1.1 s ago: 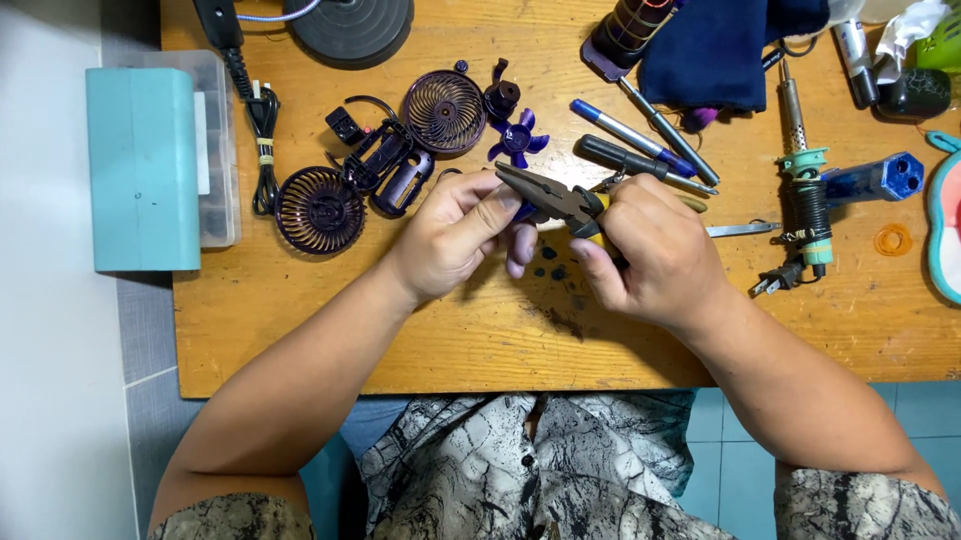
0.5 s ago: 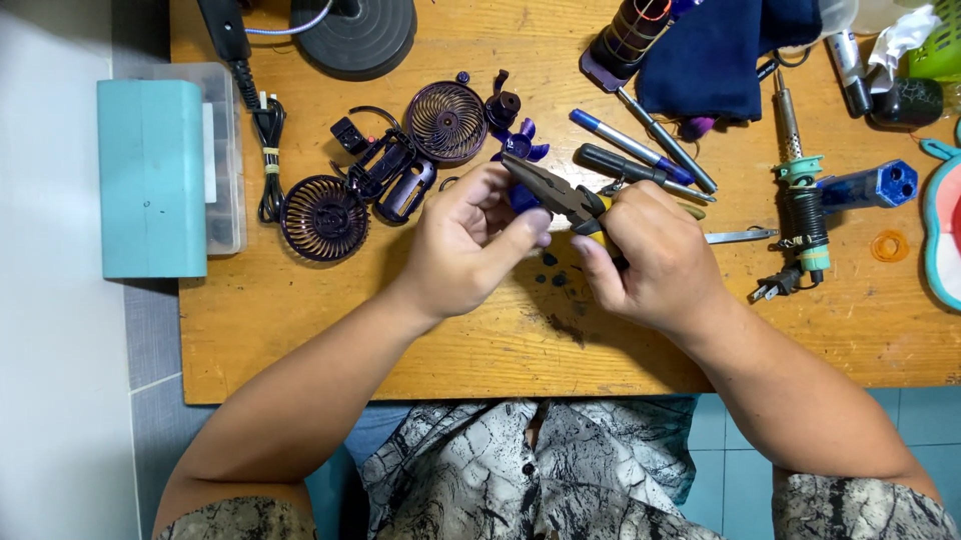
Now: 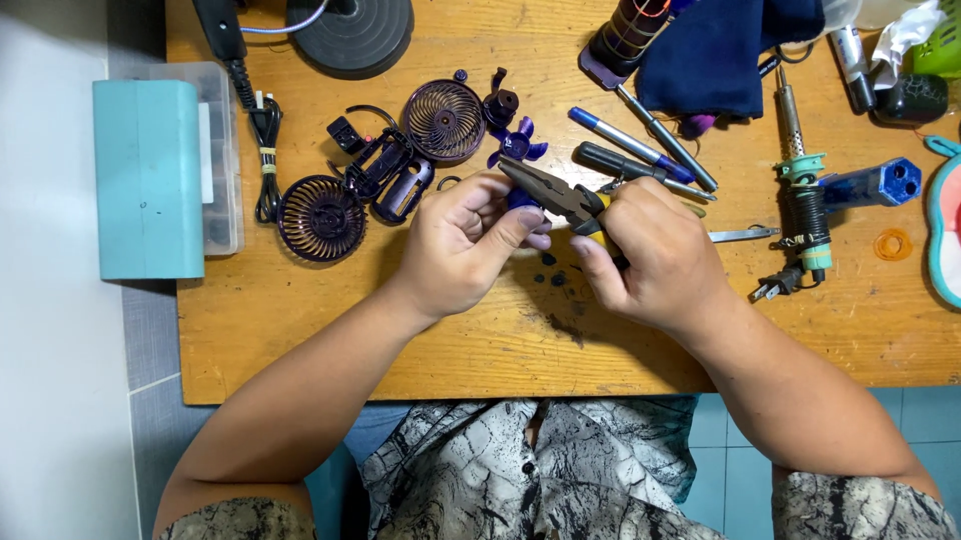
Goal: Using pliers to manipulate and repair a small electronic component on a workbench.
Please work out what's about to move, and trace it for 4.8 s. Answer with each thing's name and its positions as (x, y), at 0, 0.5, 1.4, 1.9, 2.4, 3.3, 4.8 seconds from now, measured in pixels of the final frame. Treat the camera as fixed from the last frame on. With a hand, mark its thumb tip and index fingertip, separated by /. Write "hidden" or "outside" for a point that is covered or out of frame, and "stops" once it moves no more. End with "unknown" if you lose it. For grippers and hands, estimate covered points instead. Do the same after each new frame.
long-nose pliers with yellow and black handles: (580, 207) (582, 202) (585, 219) (585, 232) (586, 238) stops
small blue component: (521, 199) (522, 194) (529, 212) (526, 219) (521, 223) (527, 223) (520, 228)
left hand: (537, 216)/(542, 211) (533, 207)/(542, 193) (527, 240)/(544, 192) (528, 248)/(542, 200) (522, 248)/(544, 216) (524, 242)/(548, 218) (529, 253)/(546, 230)
right hand: (583, 243)/(609, 244) (591, 236)/(613, 239) (594, 258)/(628, 240) (581, 266)/(629, 245) (587, 267)/(627, 244) (587, 272)/(633, 254) (582, 277)/(624, 246)

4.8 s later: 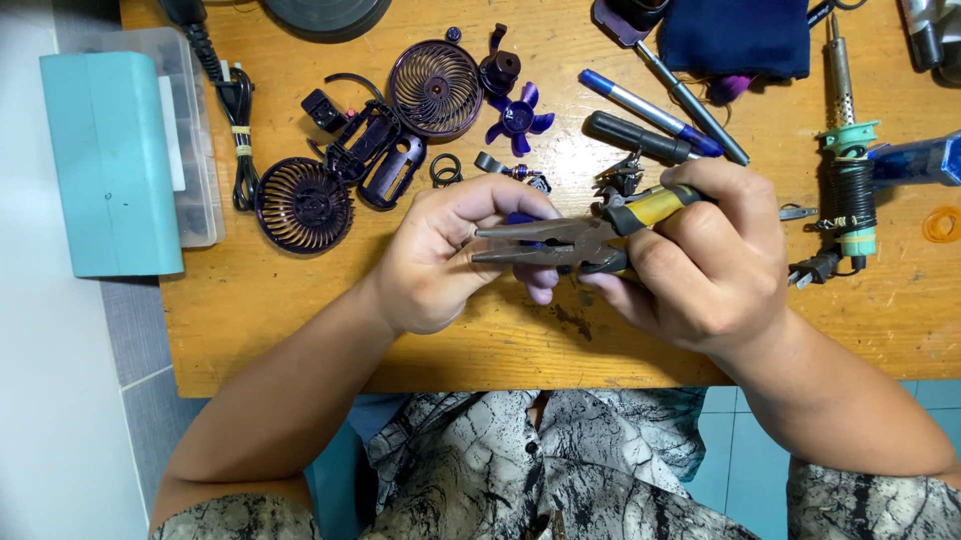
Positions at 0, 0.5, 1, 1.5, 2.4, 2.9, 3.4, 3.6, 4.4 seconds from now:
long-nose pliers with yellow and black handles: (596, 243) (599, 250) (649, 164) (640, 158) (600, 233) (596, 245) (595, 240) (596, 241) (596, 249)
left hand: (534, 254)/(554, 227) (531, 254)/(554, 236) (523, 249)/(556, 219) (514, 252)/(554, 221) (526, 250)/(548, 209) (530, 250)/(555, 221) (525, 243)/(550, 213) (528, 243)/(550, 218) (532, 259)/(555, 234)
right hand: (594, 283)/(644, 244) (597, 284)/(652, 261) (659, 218)/(673, 207) (646, 208)/(663, 207) (598, 278)/(644, 243) (595, 286)/(645, 254) (594, 279)/(642, 251) (594, 281)/(638, 250) (597, 286)/(645, 262)

